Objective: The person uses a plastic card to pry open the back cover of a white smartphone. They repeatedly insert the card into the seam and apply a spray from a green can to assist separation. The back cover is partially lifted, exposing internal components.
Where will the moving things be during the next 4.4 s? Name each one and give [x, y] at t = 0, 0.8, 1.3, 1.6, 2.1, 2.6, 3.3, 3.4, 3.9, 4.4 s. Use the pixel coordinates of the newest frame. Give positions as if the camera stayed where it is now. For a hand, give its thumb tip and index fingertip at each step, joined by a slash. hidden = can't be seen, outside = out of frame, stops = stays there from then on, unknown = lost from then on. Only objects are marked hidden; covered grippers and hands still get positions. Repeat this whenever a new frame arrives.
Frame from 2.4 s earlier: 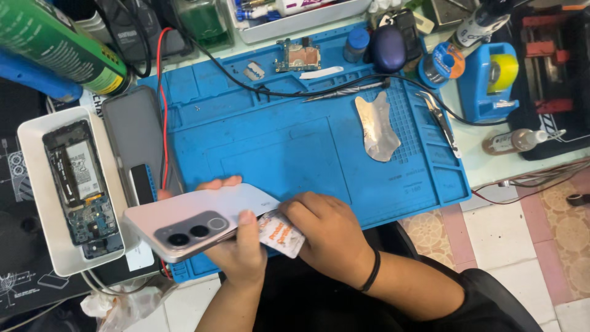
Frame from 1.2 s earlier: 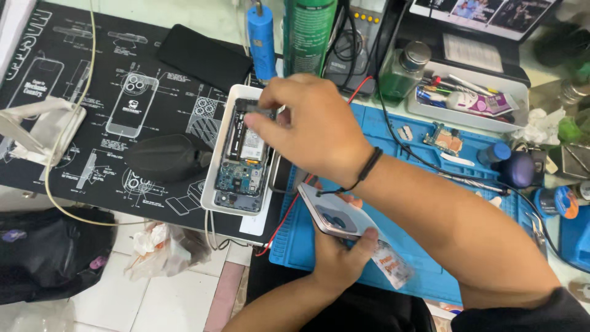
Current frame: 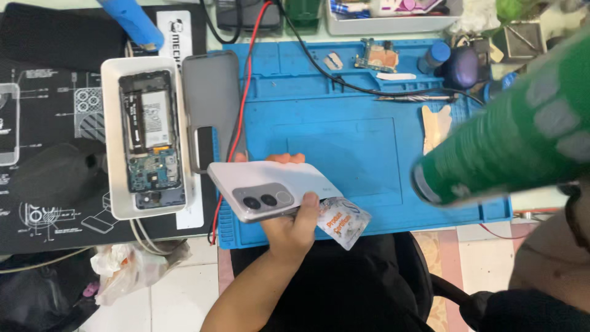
white smartphone: [272, 188] [273, 208] [276, 210] [274, 209] [266, 210] [275, 206] [282, 216] [277, 215] [269, 196] [268, 194]
printed plastic card: [343, 221] [343, 229] [346, 229] [345, 228] [342, 229] [347, 222] [346, 220] [348, 222] [360, 231] [342, 246]
green spray can: hidden [419, 235] [415, 235] [508, 220] [470, 116] [453, 128] stops
left hand: [311, 195]/[244, 158] [314, 209]/[238, 172] [319, 210]/[243, 175] [316, 209]/[240, 174] [307, 210]/[227, 175] [321, 208]/[242, 172] [317, 220]/[244, 169] [315, 220]/[241, 168] [290, 210]/[238, 153] [260, 205]/[249, 149]

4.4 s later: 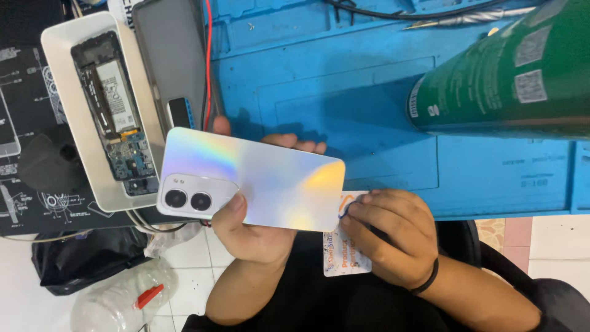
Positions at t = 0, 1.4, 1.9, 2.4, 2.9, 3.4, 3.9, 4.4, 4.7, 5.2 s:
white smartphone: [252, 180] [266, 160] [264, 159] [261, 161] [266, 160] [265, 162] [262, 169] [262, 172] [261, 173] [256, 215]
printed plastic card: [348, 236] [381, 201] [382, 208] [387, 216] [373, 206] [366, 208] [364, 214] [365, 218] [364, 218] [373, 256]
left hand: [236, 198]/[227, 122] [303, 179]/[252, 120] [300, 175]/[246, 122] [290, 168]/[244, 128] [296, 171]/[249, 124] [294, 177]/[250, 120] [288, 192]/[249, 123] [290, 199]/[251, 124] [294, 205]/[250, 122] [285, 280]/[243, 150]
right hand: [343, 226]/[346, 220] [358, 191]/[357, 180] [355, 187]/[357, 174] [360, 204]/[371, 181] [350, 196]/[357, 168] [346, 196]/[353, 171] [354, 202]/[353, 172] [355, 203]/[353, 177] [354, 202]/[354, 176] [365, 217]/[374, 215]

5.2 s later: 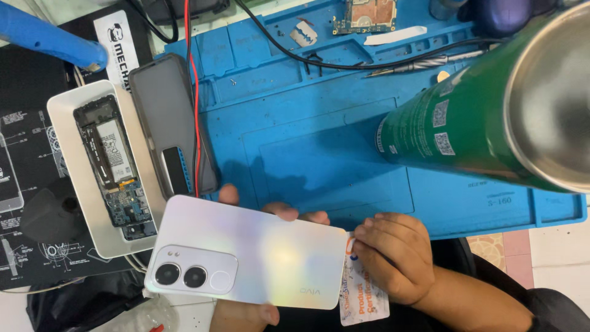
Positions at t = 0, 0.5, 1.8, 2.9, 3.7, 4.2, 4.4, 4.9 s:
white smartphone: [247, 254] [243, 280] [248, 208] [249, 205] [254, 199] stops
printed plastic card: [362, 284] [367, 294] [359, 252] [364, 246] [364, 231] stops
left hand: [278, 316]/[232, 192] [270, 324]/[227, 212] [263, 229]/[240, 162] [252, 220]/[250, 162] [267, 209]/[255, 163] stops
right hand: [353, 246]/[360, 244] [355, 256]/[364, 259] [338, 237]/[342, 216] [339, 241]/[342, 217] [341, 217]/[349, 212] stops

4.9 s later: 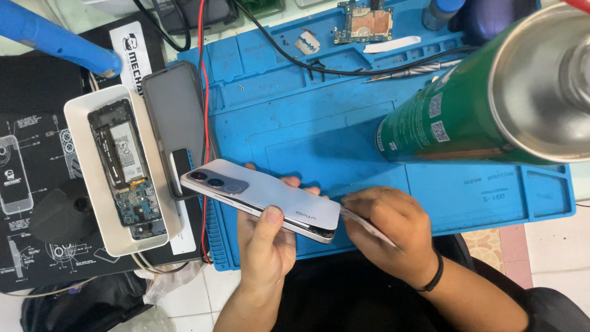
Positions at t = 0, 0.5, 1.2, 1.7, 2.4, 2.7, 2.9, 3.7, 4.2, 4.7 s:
white smartphone: [261, 199] [262, 195] [265, 200] [263, 200] [236, 190] [254, 184] [258, 184] [234, 233] [268, 227] [281, 212]
printed plastic card: [367, 226] [366, 236] [355, 233] [365, 237] [341, 178] stops
green spray can: [484, 103] [484, 103] [484, 103] [484, 103] [484, 103] [484, 103] [482, 86] [213, 112] stops
left hand: [275, 208]/[256, 162] [277, 200]/[258, 163] [276, 205]/[271, 172] [265, 213]/[268, 165] [245, 206]/[254, 166] [265, 196]/[267, 163] [268, 194]/[273, 160] [248, 263]/[249, 194] [300, 268]/[275, 190] [298, 241]/[288, 194]
right hand: [345, 215]/[351, 206] [347, 226]/[348, 204] [339, 231]/[340, 207] [346, 234]/[349, 207] [368, 211]/[395, 183] [436, 175]/[526, 121] [413, 139]/[494, 56] [291, 180]/[294, 88] [333, 291]/[314, 208] [332, 263]/[342, 194]

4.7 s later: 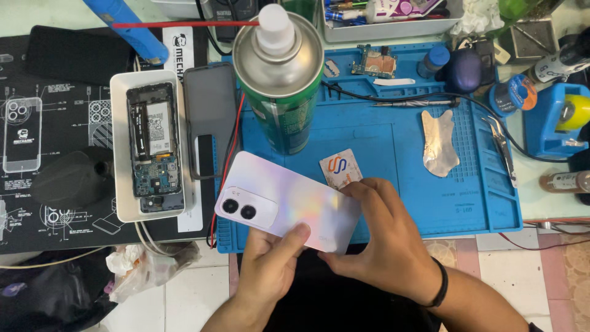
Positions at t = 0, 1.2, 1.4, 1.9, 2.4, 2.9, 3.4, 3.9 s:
left hand: [301, 230]/[294, 191] [304, 209]/[263, 170] [307, 206]/[271, 168] [302, 204]/[283, 172] [305, 204]/[283, 176] [329, 222]/[287, 156] [321, 231]/[274, 158] [317, 230]/[273, 161]
right hand: [327, 254]/[346, 190] [343, 248]/[329, 230] [338, 254]/[329, 234] [327, 260]/[328, 238] [326, 259]/[331, 238] [333, 261]/[335, 216] [332, 260]/[331, 221] [328, 256]/[332, 224]

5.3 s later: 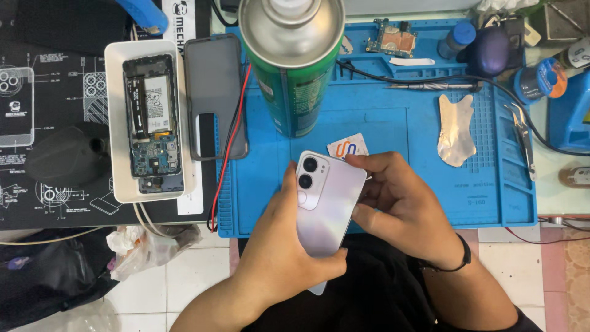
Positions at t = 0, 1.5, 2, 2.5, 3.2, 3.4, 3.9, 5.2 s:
white smartphone: [324, 214] [307, 198] [272, 215] [282, 214] [284, 215] [287, 214] [293, 210] [278, 203]
printed plastic card: [350, 154] [350, 154] [350, 154] [350, 154] [369, 159] [414, 152] [382, 192] [361, 205]
left hand: [342, 253]/[287, 161] [264, 245]/[267, 181] [274, 271]/[241, 203] [291, 270]/[253, 212] [289, 276]/[263, 206] [300, 273]/[268, 204] [313, 266]/[275, 199] [287, 226]/[234, 187]
right hand: [357, 211]/[351, 162] [364, 173]/[354, 149] [333, 182]/[317, 175] [350, 180]/[375, 148] [354, 184]/[377, 109] [371, 181]/[379, 161] [343, 210]/[349, 194] [323, 216]/[322, 187]

